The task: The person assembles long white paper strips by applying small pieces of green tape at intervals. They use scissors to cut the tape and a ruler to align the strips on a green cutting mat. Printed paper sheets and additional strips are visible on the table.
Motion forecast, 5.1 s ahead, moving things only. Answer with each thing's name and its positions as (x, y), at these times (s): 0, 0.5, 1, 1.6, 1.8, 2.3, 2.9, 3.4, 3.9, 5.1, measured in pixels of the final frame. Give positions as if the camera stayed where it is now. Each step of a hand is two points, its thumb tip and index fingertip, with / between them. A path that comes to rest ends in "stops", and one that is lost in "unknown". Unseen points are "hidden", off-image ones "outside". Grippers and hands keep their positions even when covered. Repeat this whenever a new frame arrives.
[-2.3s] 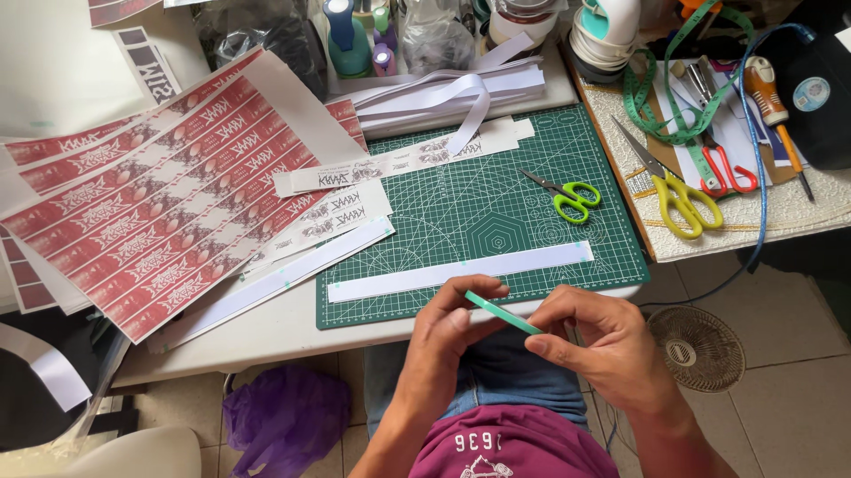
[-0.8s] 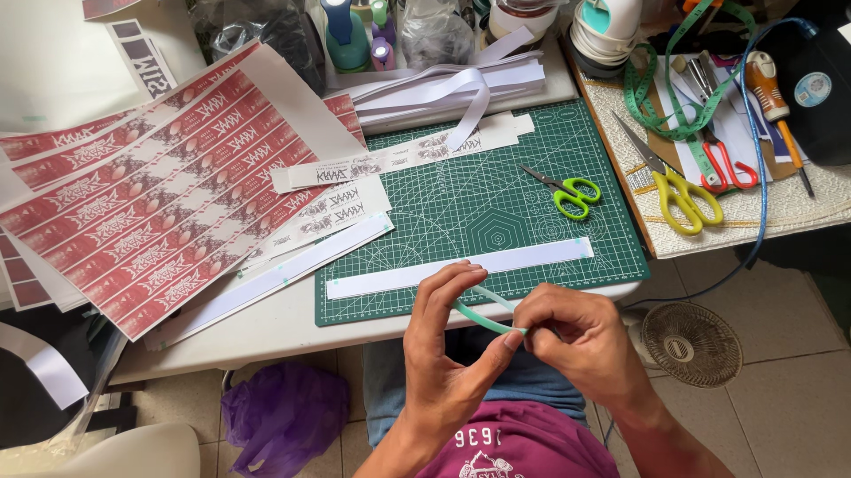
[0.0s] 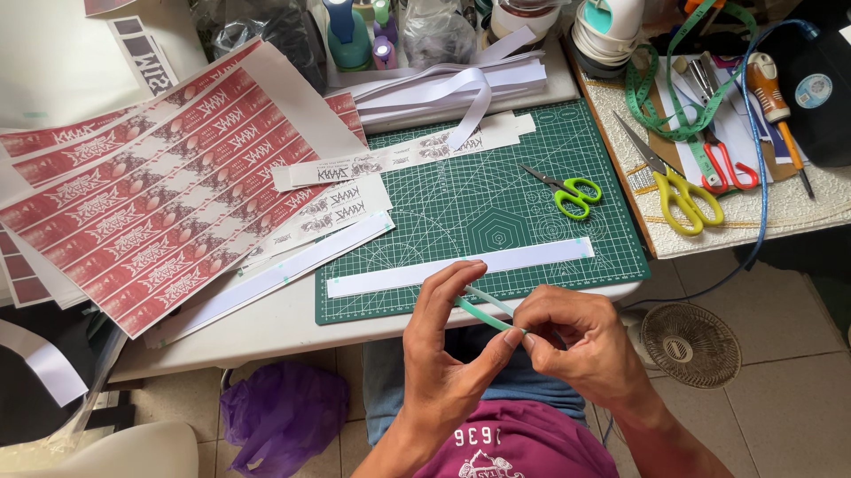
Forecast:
green tape roll: (487, 308) (481, 308) (484, 309) (483, 308) (481, 307) (487, 300) (483, 317) (487, 324) (490, 327) (492, 332)
left hand: (515, 333)/(478, 266) (508, 330)/(472, 263) (513, 336)/(476, 264) (512, 333)/(475, 260) (509, 330)/(473, 258) (522, 365)/(484, 272) (520, 359)/(493, 272) (524, 364)/(503, 280) (527, 369)/(506, 281) (532, 374)/(506, 282)
right hand: (530, 345)/(519, 340) (534, 348)/(515, 341) (530, 348)/(516, 344) (531, 346)/(513, 341) (532, 340)/(513, 337) (529, 333)/(513, 317) (517, 346)/(523, 315) (527, 351)/(534, 336) (531, 349)/(539, 334) (536, 338)/(541, 329)

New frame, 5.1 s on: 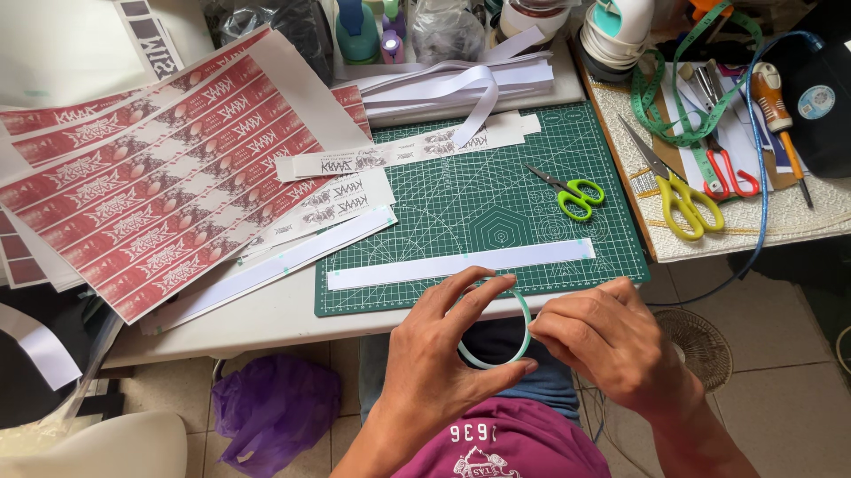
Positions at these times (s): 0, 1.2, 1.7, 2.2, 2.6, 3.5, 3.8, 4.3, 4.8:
green tape roll: (493, 327) (503, 354) (504, 407) (485, 378) (466, 358) (472, 364) (472, 365) (468, 364) (444, 332)
small green-handled scissors: (568, 191) (568, 191) (568, 191) (565, 190) (555, 226) (550, 344) (551, 345) (554, 344) (583, 188)
left hand: (532, 369)/(509, 278) (540, 387)/(524, 305) (528, 445)/(537, 358) (499, 417)/(507, 322) (478, 401)/(477, 299) (492, 404)/(488, 301) (492, 405)/(488, 303) (490, 403)/(484, 300) (478, 356)/(431, 265)
right hand: (536, 335)/(543, 325) (534, 322)/(536, 302) (539, 361)/(527, 345) (576, 209)/(576, 169) (569, 239)/(551, 219) (579, 399)/(523, 336) (581, 400)/(522, 344) (571, 386)/(530, 342) (576, 197)/(583, 179)

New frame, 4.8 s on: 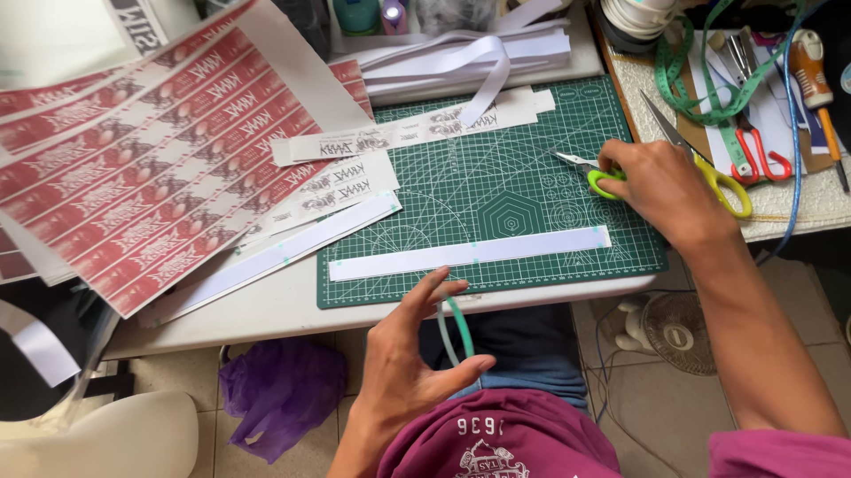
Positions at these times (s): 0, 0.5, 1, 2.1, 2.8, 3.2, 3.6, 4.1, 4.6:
green tape roll: (455, 331) (471, 331) (545, 141) (537, 138) stops
left hand: (492, 360)/(442, 263) (496, 350)/(428, 274) (398, 347)/(360, 282) (347, 313)/(351, 306) (356, 314)/(358, 313) (326, 318)/(342, 294) (319, 314)/(341, 289) (311, 314)/(342, 285) (319, 315)/(342, 287)
right hand: (595, 183)/(603, 164) (532, 362)/(509, 330) (537, 179)/(534, 165) (383, 294)/(395, 271) (366, 293)/(367, 266) (335, 253)/(328, 233) (322, 255)/(316, 235) stops

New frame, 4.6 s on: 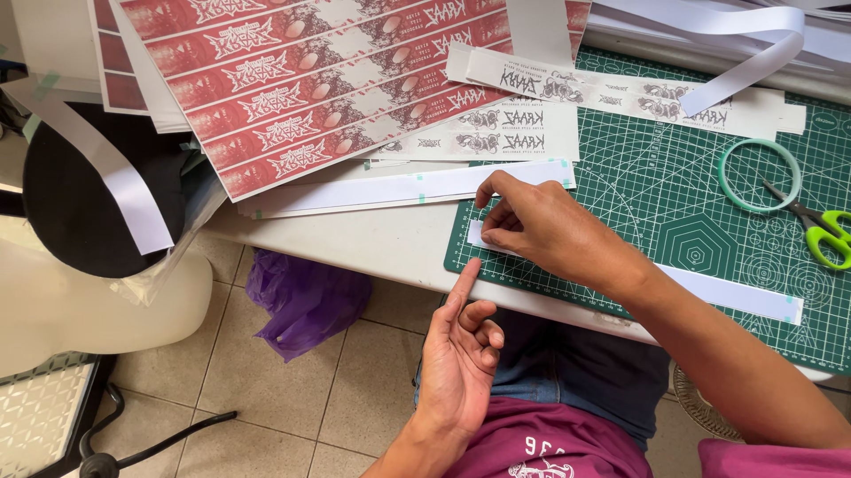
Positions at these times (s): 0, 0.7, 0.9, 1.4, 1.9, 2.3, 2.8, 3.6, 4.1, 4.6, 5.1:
left hand: (454, 297)/(474, 266) (455, 306)/(475, 265) (456, 306)/(476, 265) (415, 313)/(453, 290) (462, 257)/(466, 231) (461, 273)/(472, 238) (457, 268)/(469, 235) (458, 271)/(470, 234) (458, 267)/(467, 234) (455, 271)/(466, 236) (444, 277)/(460, 252)
right hand: (483, 233)/(482, 205) (474, 235)/(480, 202) (476, 235)/(481, 204) (478, 238)/(478, 230) (479, 242)/(485, 236) (487, 235)/(484, 222) (491, 245)/(493, 235) (486, 243)/(486, 233) (484, 239)/(487, 233) (473, 244)/(485, 240) (466, 247)/(468, 241)

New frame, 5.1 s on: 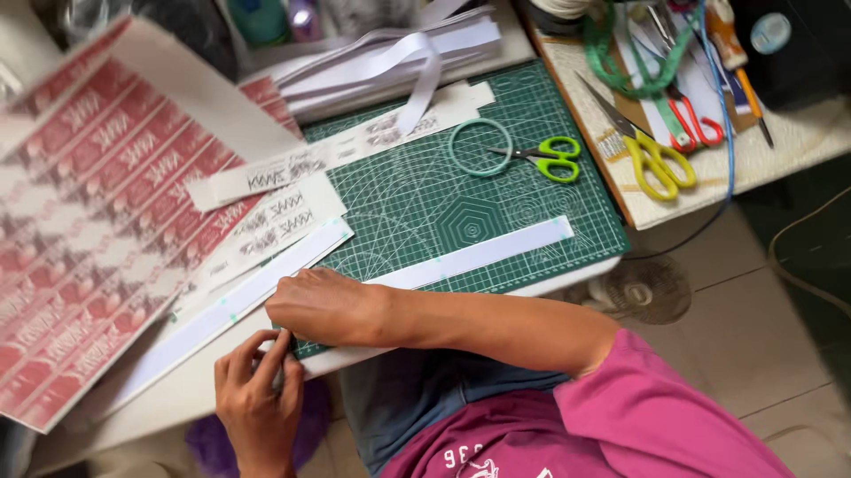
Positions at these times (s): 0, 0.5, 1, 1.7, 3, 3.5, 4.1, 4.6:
long white paper strip with ribbon: (433, 270) (433, 270) (433, 270) (433, 270) (433, 270) (438, 265) (450, 261) (464, 254)
left hand: (289, 358)/(286, 330) (281, 351)/(277, 326) (534, 301)/(530, 269) (564, 307)/(529, 240) (569, 304)/(527, 242) (570, 304)/(528, 241) (566, 303)/(526, 243) (560, 316)/(548, 281)
right hand: (292, 322)/(293, 315) (579, 218)/(566, 205) (582, 230)/(574, 205) (579, 218)/(574, 207) (579, 226)/(579, 206) (586, 216)/(582, 207) (590, 214)/(587, 202) (594, 220)/(588, 190)

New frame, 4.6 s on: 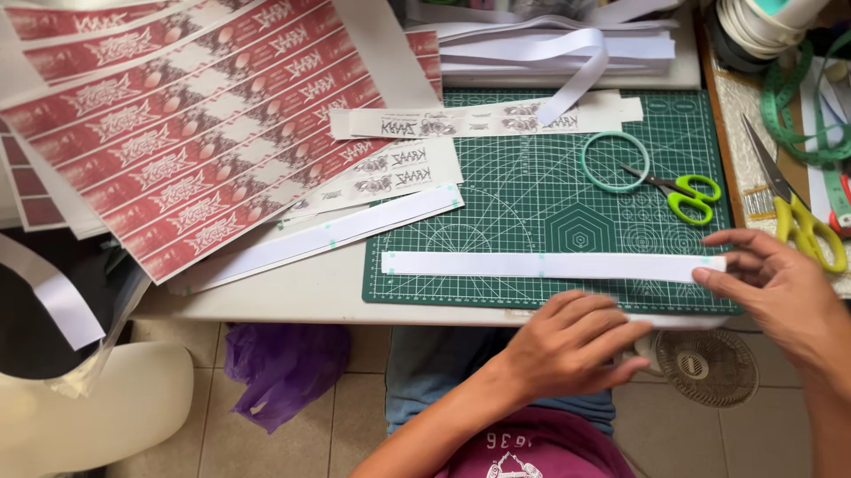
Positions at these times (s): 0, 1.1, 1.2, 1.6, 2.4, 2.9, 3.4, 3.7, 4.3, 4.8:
long white paper strip with ribbon: (548, 266) (512, 239) (494, 253) (507, 268) (518, 270) stops
left hand: (646, 360)/(647, 322) (408, 256)/(422, 240) (407, 271)/(425, 250) (412, 298)/(431, 267) (612, 340)/(602, 292) (700, 352)/(667, 277) (706, 348)/(666, 274) stops
right hand: (701, 278)/(703, 245) (682, 259)/(680, 244) (650, 265)/(647, 254) (664, 288)/(655, 272) (695, 294)/(673, 268) (693, 268)/(685, 246) (693, 274)/(675, 248) (695, 270)/(678, 251) (701, 269)/(681, 236) (688, 305)/(675, 268)

